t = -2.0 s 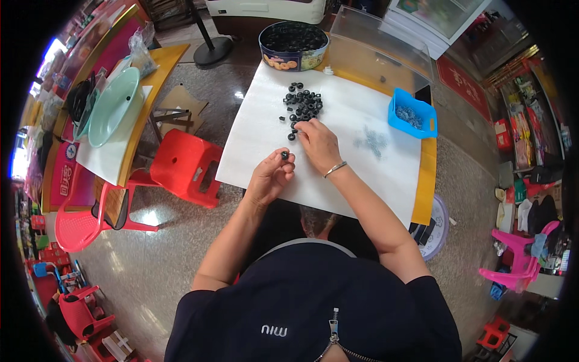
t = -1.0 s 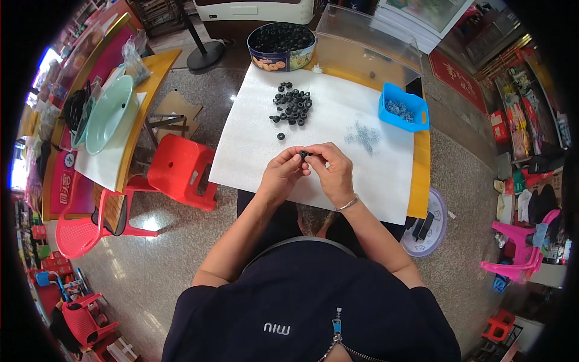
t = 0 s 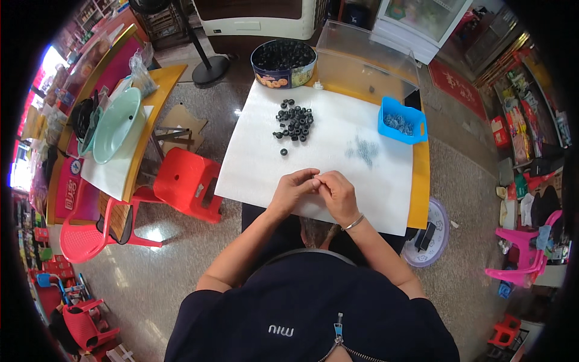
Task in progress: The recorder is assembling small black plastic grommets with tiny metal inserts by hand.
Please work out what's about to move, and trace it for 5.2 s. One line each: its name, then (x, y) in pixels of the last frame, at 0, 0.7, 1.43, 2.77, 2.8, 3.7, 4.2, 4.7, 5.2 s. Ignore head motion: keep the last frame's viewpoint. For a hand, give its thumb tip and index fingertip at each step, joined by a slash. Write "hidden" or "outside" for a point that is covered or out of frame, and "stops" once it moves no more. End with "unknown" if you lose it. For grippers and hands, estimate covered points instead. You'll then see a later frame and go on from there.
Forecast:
black plastic grommet: hidden hidden hidden (315, 155) (315, 160) (312, 172) (312, 172) (319, 176) (321, 177)
left hand: (316, 180)/(319, 174) (320, 175)/(325, 176) (314, 172)/(323, 170) (305, 163)/(312, 158) (306, 164)/(313, 159) (308, 171)/(312, 167) (308, 171)/(312, 168) (314, 174)/(321, 170) (319, 178)/(324, 174)
right hand: (320, 184)/(320, 179) (323, 182)/(322, 172) (361, 116)/(361, 110) (320, 157)/(318, 150) (319, 162)/(317, 154) (371, 178)/(373, 171) (379, 171)/(380, 170) (335, 178)/(335, 176) (329, 178)/(328, 176)

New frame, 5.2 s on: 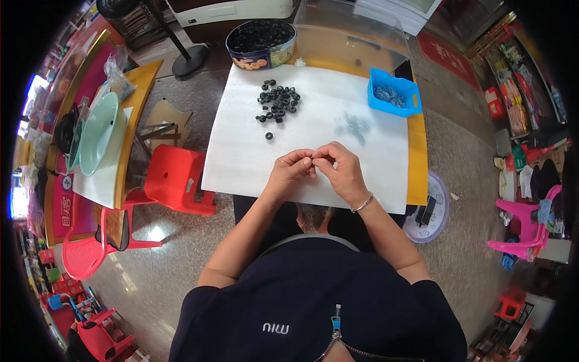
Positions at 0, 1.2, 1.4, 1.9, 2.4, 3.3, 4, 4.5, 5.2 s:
black plastic grommet: (311, 158) (306, 170) (304, 166) (305, 154) (308, 155) hidden (317, 163) hidden hidden
small black plug insert: hidden hidden (265, 111) (312, 152) hidden hidden hidden hidden hidden
left hand: (309, 160)/(314, 155) (297, 166)/(307, 164) (296, 163)/(305, 159) (299, 153)/(306, 149) (302, 155)/(308, 150) (319, 164)/(325, 163) (314, 159)/(322, 159) (320, 165)/(328, 165) (317, 166)/(326, 168)
right hand: (319, 160)/(319, 157) (260, 117)/(260, 114) (270, 115)/(271, 110) (318, 155)/(314, 148) (318, 159)/(315, 153) (321, 169)/(321, 164) (322, 169)/(317, 157) (326, 172)/(320, 155) (326, 175)/(321, 165)

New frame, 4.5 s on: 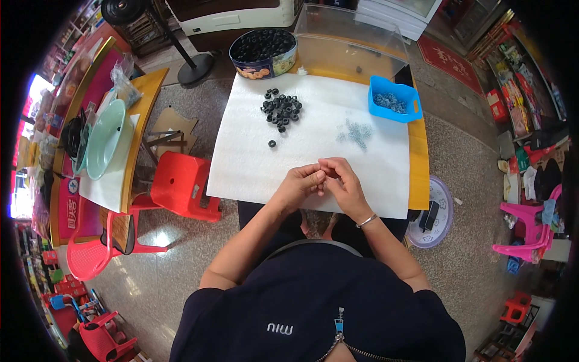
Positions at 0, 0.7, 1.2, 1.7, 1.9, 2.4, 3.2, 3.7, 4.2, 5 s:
left hand: (322, 172)/(330, 172) (319, 172)/(328, 175) (318, 168)/(324, 165) (316, 166)/(320, 160) (319, 167)/(322, 160) (321, 169)/(324, 162) (318, 171)/(323, 167) (319, 171)/(326, 167) (317, 171)/(326, 171) (320, 170)/(323, 162)
right hand: (328, 178)/(322, 162) (328, 182)/(322, 172) (331, 173)/(326, 164) (333, 168)/(332, 163) (330, 169)/(330, 165) (327, 173)/(331, 170) (324, 177)/(327, 175) (324, 172)/(316, 167) (327, 180)/(322, 166) (334, 169)/(333, 163)

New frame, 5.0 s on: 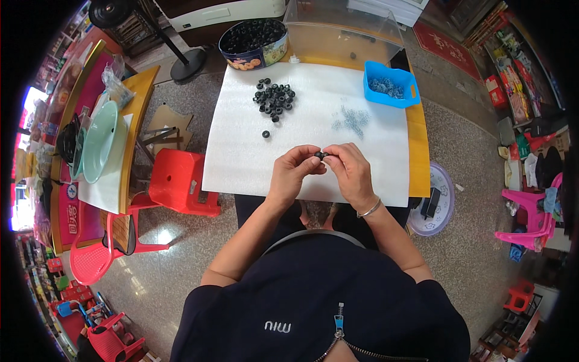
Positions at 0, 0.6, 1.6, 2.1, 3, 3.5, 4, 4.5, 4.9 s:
black plastic grommet: (318, 156) (317, 152) (319, 157) (318, 160) (314, 155) (313, 152) (356, 59) hidden hidden
left hand: (316, 159)/(319, 150) (311, 153)/(317, 148) (317, 162)/(319, 154) (321, 163)/(322, 157) (331, 160)/(339, 155) (304, 143)/(321, 149) (293, 141)/(306, 145) (281, 137)/(284, 134) (262, 113)/(257, 106)
right hand: (330, 158)/(329, 151) (332, 157)/(329, 150) (328, 165)/(329, 158) (326, 167)/(326, 161) (332, 153)/(324, 148) (318, 157)/(316, 141) (353, 66)/(357, 57) (331, 142)/(329, 137) (333, 165)/(331, 162)

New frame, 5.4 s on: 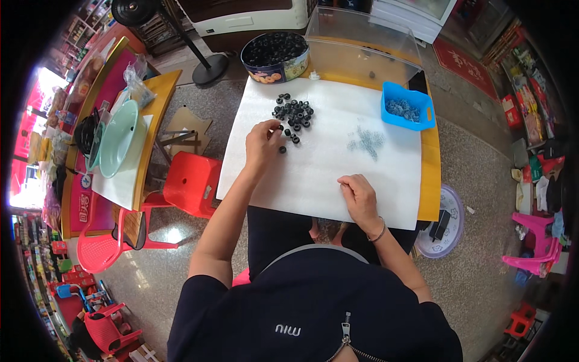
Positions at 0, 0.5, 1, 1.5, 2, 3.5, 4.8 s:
black plastic grommet: (280, 128) (327, 173) (330, 173) (337, 177) (335, 173) (307, 177) (320, 168)
small black plug insert: hidden hidden hidden hidden hidden (297, 136) (325, 168)
left hand: (280, 131)/(279, 123) (321, 174)/(323, 160) (327, 175)/(330, 168) (334, 179)/(338, 173) (330, 174)/(337, 168) (302, 176)/(310, 169) (316, 169)/(321, 162)
right hand: (346, 186)/(344, 182) (335, 176)/(331, 166) (354, 182)/(354, 176) (373, 164)/(377, 164) (345, 176)/(344, 172) (302, 139)/(300, 133) (331, 170)/(327, 163)

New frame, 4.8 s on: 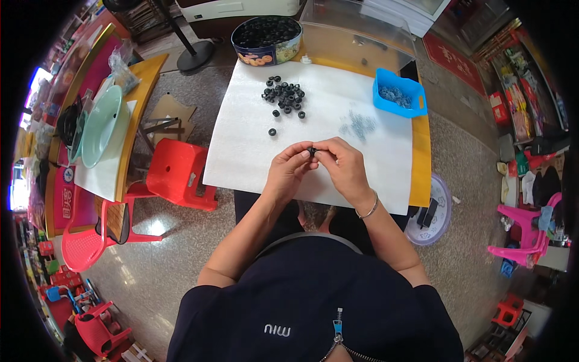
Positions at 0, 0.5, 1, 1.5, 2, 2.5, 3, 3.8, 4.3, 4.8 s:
black plastic grommet: (311, 151) (314, 153) (319, 157) (323, 161) (324, 158) (326, 155) (328, 154) hidden hidden hidden
black plastic grommet: (272, 132) (272, 132) (272, 132) (272, 132) (272, 132) (272, 132) (272, 132) (283, 135) (290, 137) (315, 155)
left hand: (307, 153)/(312, 145) (310, 153)/(316, 146) (319, 160)/(323, 154) (319, 155)/(327, 158) (325, 159)/(333, 166) (316, 149)/(329, 151) (321, 152)/(323, 144) (275, 133)/(275, 127) (286, 139)/(288, 135) (313, 157)/(313, 141)
right hand: (323, 153)/(319, 146) (326, 156)/(322, 149) (322, 168)/(323, 162) (326, 167)/(326, 155) (323, 164)/(319, 153) (328, 164)/(327, 147) (332, 159)/(330, 148) (340, 147)/(335, 142) (332, 163)/(328, 158) (323, 161)/(321, 152)

